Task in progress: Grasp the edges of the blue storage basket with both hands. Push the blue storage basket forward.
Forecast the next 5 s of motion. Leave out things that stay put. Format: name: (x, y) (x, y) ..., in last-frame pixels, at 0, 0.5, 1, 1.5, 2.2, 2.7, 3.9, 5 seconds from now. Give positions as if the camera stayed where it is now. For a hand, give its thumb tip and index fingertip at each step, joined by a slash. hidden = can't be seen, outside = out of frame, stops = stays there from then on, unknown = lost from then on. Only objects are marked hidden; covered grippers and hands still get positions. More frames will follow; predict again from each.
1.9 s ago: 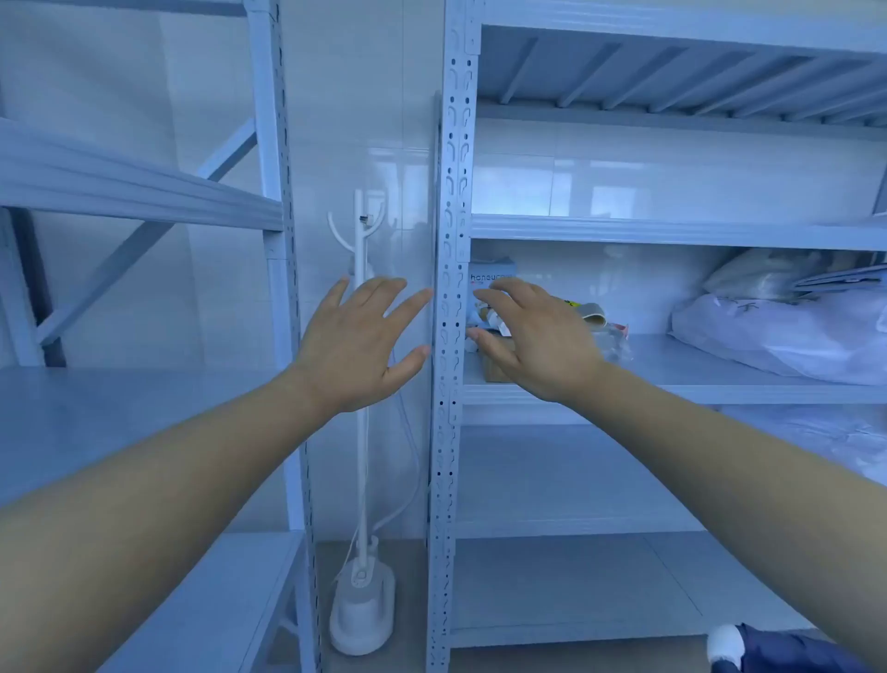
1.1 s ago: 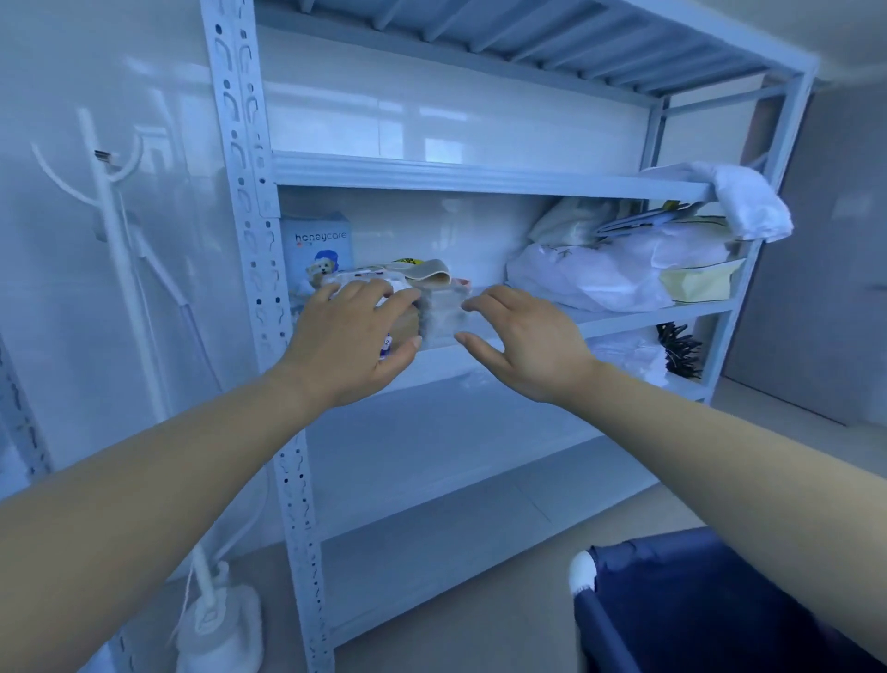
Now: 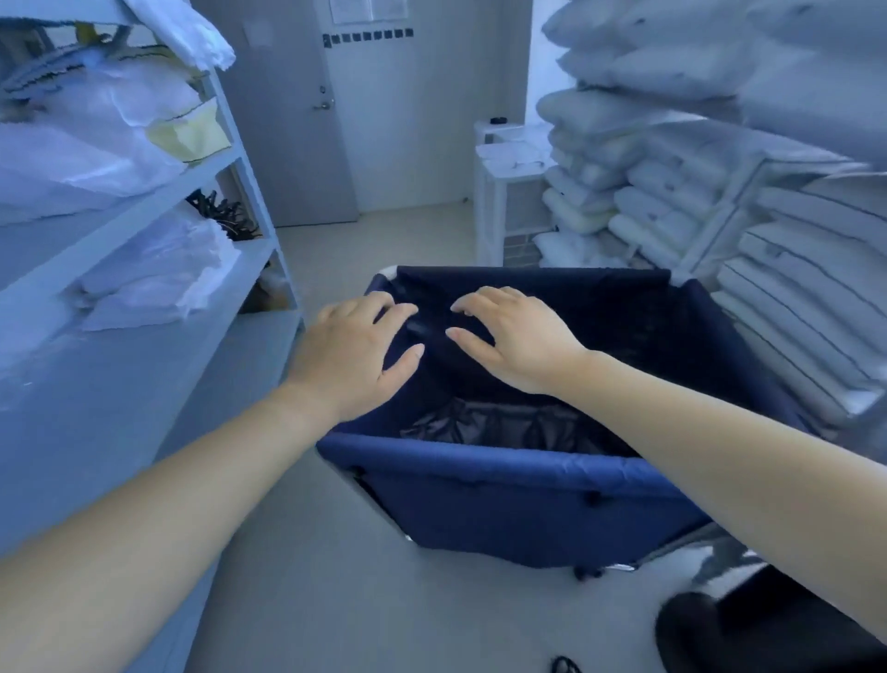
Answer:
navy blue wheeled storage basket: (554, 409) (554, 409) (554, 409) (554, 409) (552, 368) (528, 373) (456, 373) (472, 393)
left hand: (420, 345)/(406, 315) (626, 385)/(615, 358) (688, 439)/(680, 416) (687, 468)/(682, 439) (680, 482)/(681, 457) (636, 495)/(640, 470) (595, 493)/(583, 478) (607, 545)/(590, 539)
right hand: (450, 328)/(455, 306) (664, 378)/(665, 364) (724, 433)/(718, 415) (729, 460)/(724, 443) (728, 488)/(726, 472) (688, 505)/(687, 489) (623, 472)/(616, 467) (640, 541)/(613, 509)

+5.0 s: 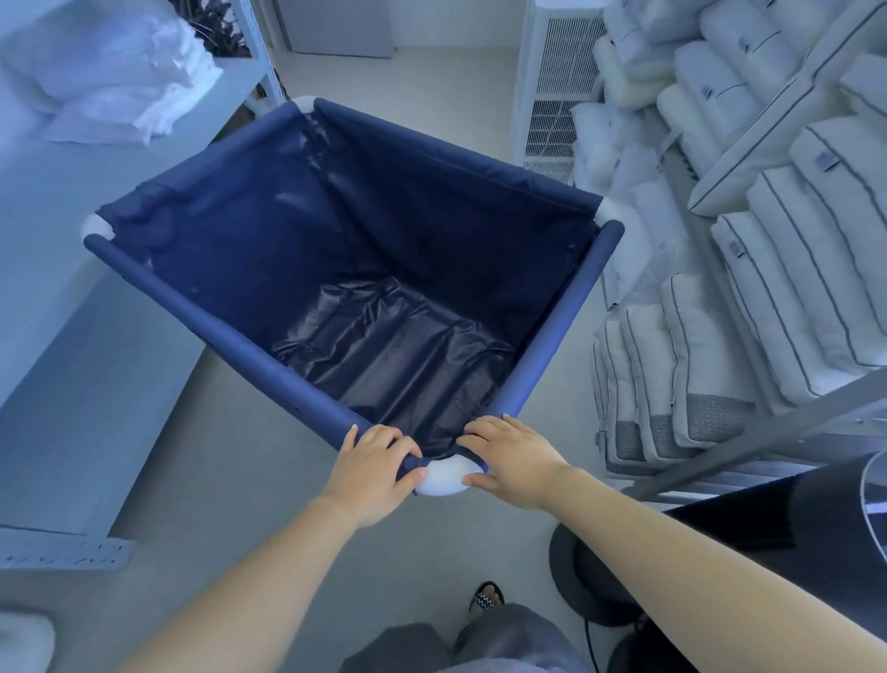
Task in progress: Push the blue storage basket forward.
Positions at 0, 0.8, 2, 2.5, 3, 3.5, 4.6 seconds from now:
navy blue wheeled storage basket: (360, 278) (318, 320) (329, 300) (303, 291) (243, 296) (198, 285) (215, 194)
left hand: (423, 465)/(417, 454) (352, 530)/(344, 525) (342, 493)/(330, 461) (297, 483)/(290, 452) (204, 482)/(207, 459) (134, 469)/(134, 449) (180, 347)/(167, 337)
right hand: (461, 469)/(456, 431) (418, 518)/(409, 471) (426, 432)/(439, 403) (386, 427)/(412, 400) (299, 451)/(339, 421) (218, 450)/(267, 427) (238, 321)/(279, 313)

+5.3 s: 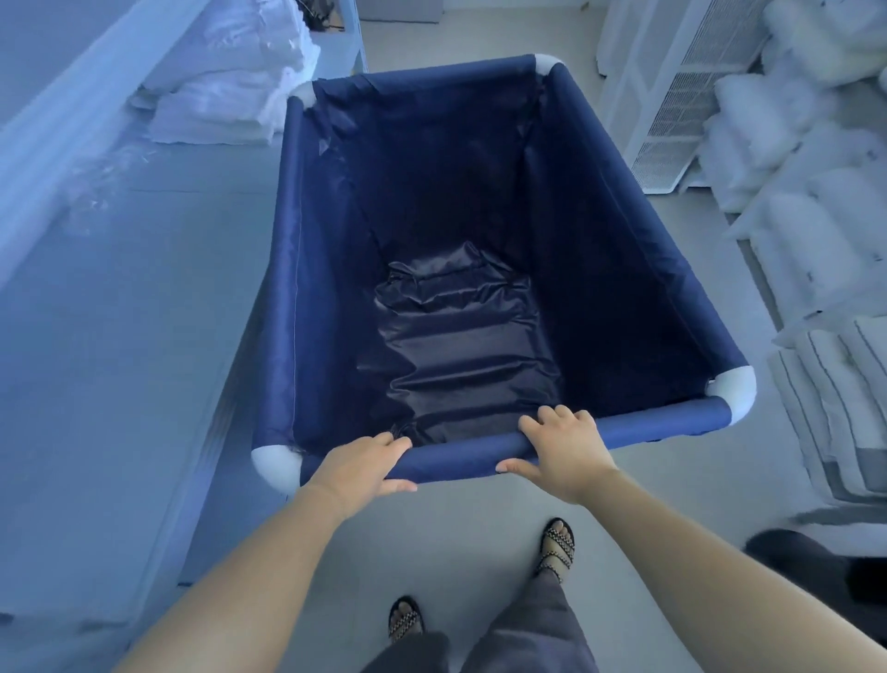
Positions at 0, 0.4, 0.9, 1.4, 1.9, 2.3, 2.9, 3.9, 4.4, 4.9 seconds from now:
navy blue wheeled storage basket: (471, 271) (417, 294) (415, 269) (438, 214) (450, 180) (436, 210) (373, 291) (417, 175) (424, 135) (417, 109)
left hand: (417, 482)/(399, 456) (336, 498)/(311, 481) (348, 472)/(322, 455) (378, 397)/(356, 380) (409, 335)/(408, 309) (385, 386)/(384, 355) (289, 471)/(296, 432) (315, 330)/(324, 306) (327, 257)/(329, 241) (337, 221)/(346, 208)
right hand: (497, 463)/(530, 440) (405, 507)/(447, 480) (453, 475)/(490, 457) (471, 392)/(505, 379) (490, 325)/(521, 315) (475, 366)/(509, 354) (381, 473)/(431, 458) (390, 328)/(425, 327) (387, 263)/(418, 264) (401, 234)/(424, 231)

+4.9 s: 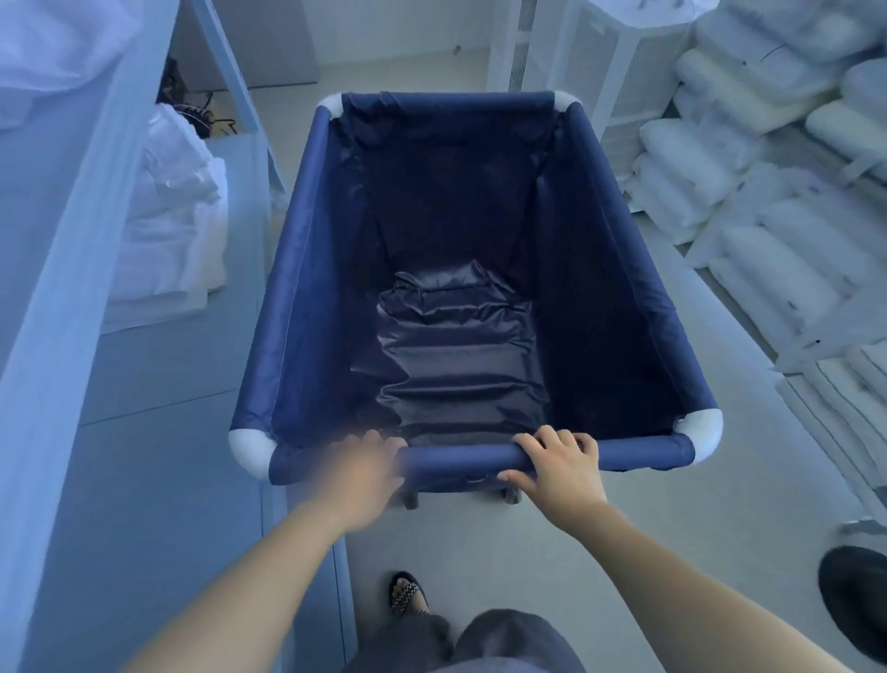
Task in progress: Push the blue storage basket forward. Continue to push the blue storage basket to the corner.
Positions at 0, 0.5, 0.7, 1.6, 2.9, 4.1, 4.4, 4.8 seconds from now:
navy blue wheeled storage basket: (464, 289) (452, 242) (456, 215) (456, 115) (438, 27) outside outside outside
left hand: (401, 469)/(400, 439) (390, 394)/(397, 371) (395, 360)/(398, 339) (409, 224)/(403, 216) (395, 104)/(392, 100) (379, 37)/(378, 35) (375, 27)/(375, 25) (378, 10)/(378, 9)
right hand: (501, 468)/(516, 444) (489, 395)/(505, 379) (488, 360)/(502, 347) (490, 216)/(499, 214) (456, 101)/(465, 105) (428, 35)/(438, 42) (423, 28)/(432, 33) (423, 13)/(431, 19)

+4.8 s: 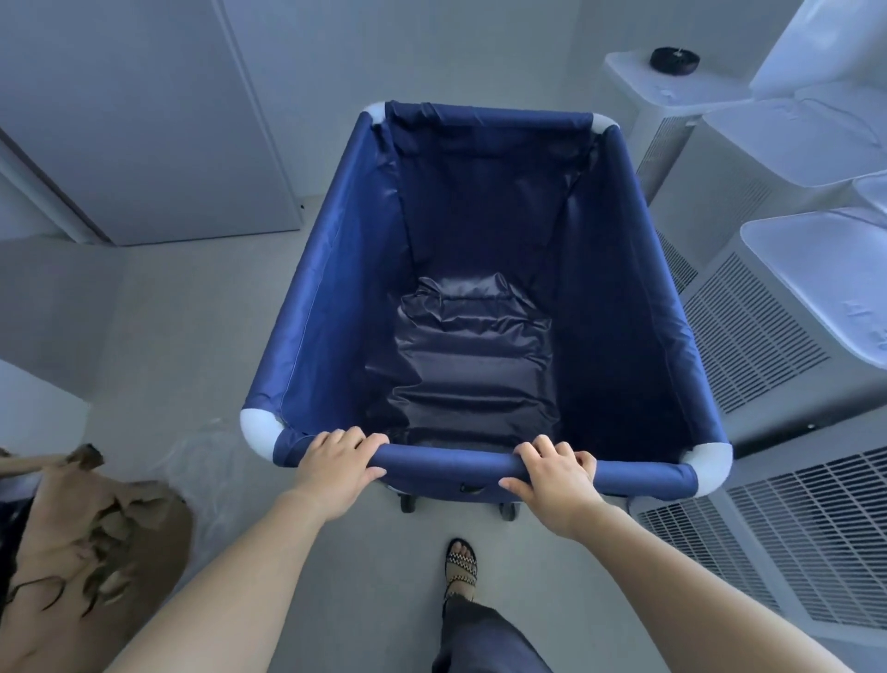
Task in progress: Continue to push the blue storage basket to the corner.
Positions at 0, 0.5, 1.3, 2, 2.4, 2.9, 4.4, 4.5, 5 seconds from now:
navy blue wheeled storage basket: (488, 298) (491, 217) (453, 141) (438, 112) (447, 94) (461, 74) (447, 42) (444, 45) (434, 56)
left hand: (385, 459)/(384, 431) (420, 350)/(417, 333) (374, 236)/(370, 231) (361, 195)/(359, 194) (372, 173)/(370, 170) (385, 144)/(382, 135) (383, 101)/(388, 100) (382, 102)/(386, 101) (367, 119)/(371, 110)
right hand: (501, 472)/(517, 453) (519, 354)/(531, 345) (445, 250)/(462, 250) (424, 212)/(442, 212) (431, 187)/(447, 189) (441, 158)/(455, 160) (420, 110)/(438, 118) (419, 112)/(437, 120) (411, 142)/(424, 126)

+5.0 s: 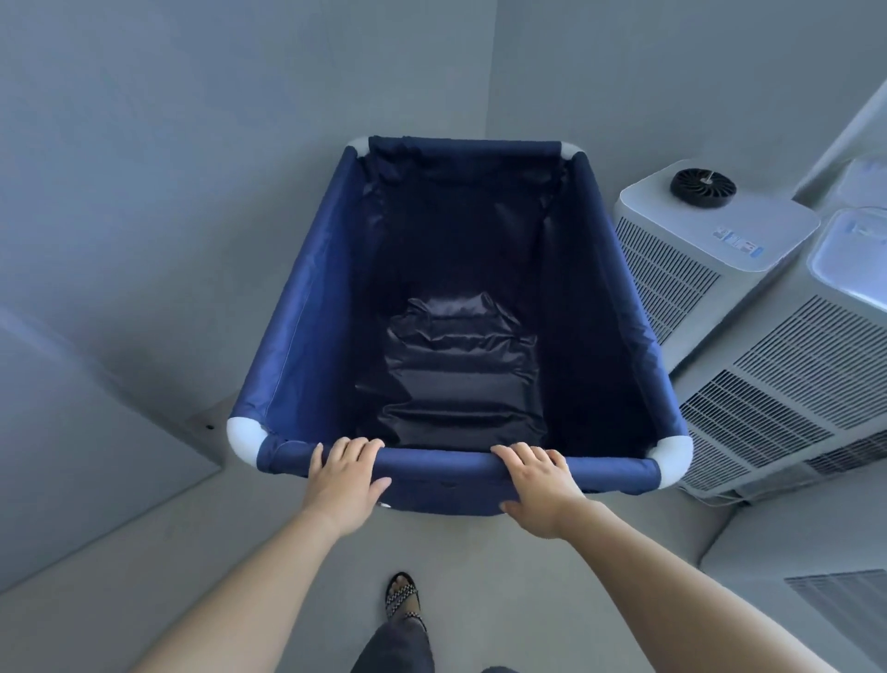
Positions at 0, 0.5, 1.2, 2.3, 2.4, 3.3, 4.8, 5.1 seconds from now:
navy blue wheeled storage basket: (462, 319) (483, 418) (430, 595) outside outside outside (439, 459) (455, 399)
left hand: (388, 471)/(379, 437) (401, 633)/(379, 591) outside outside outside outside (311, 668)/(309, 647) (351, 587)/(333, 564)
right hand: (497, 496)/(494, 443) (535, 627)/(538, 600) outside outside outside outside outside (483, 622)/(520, 607)

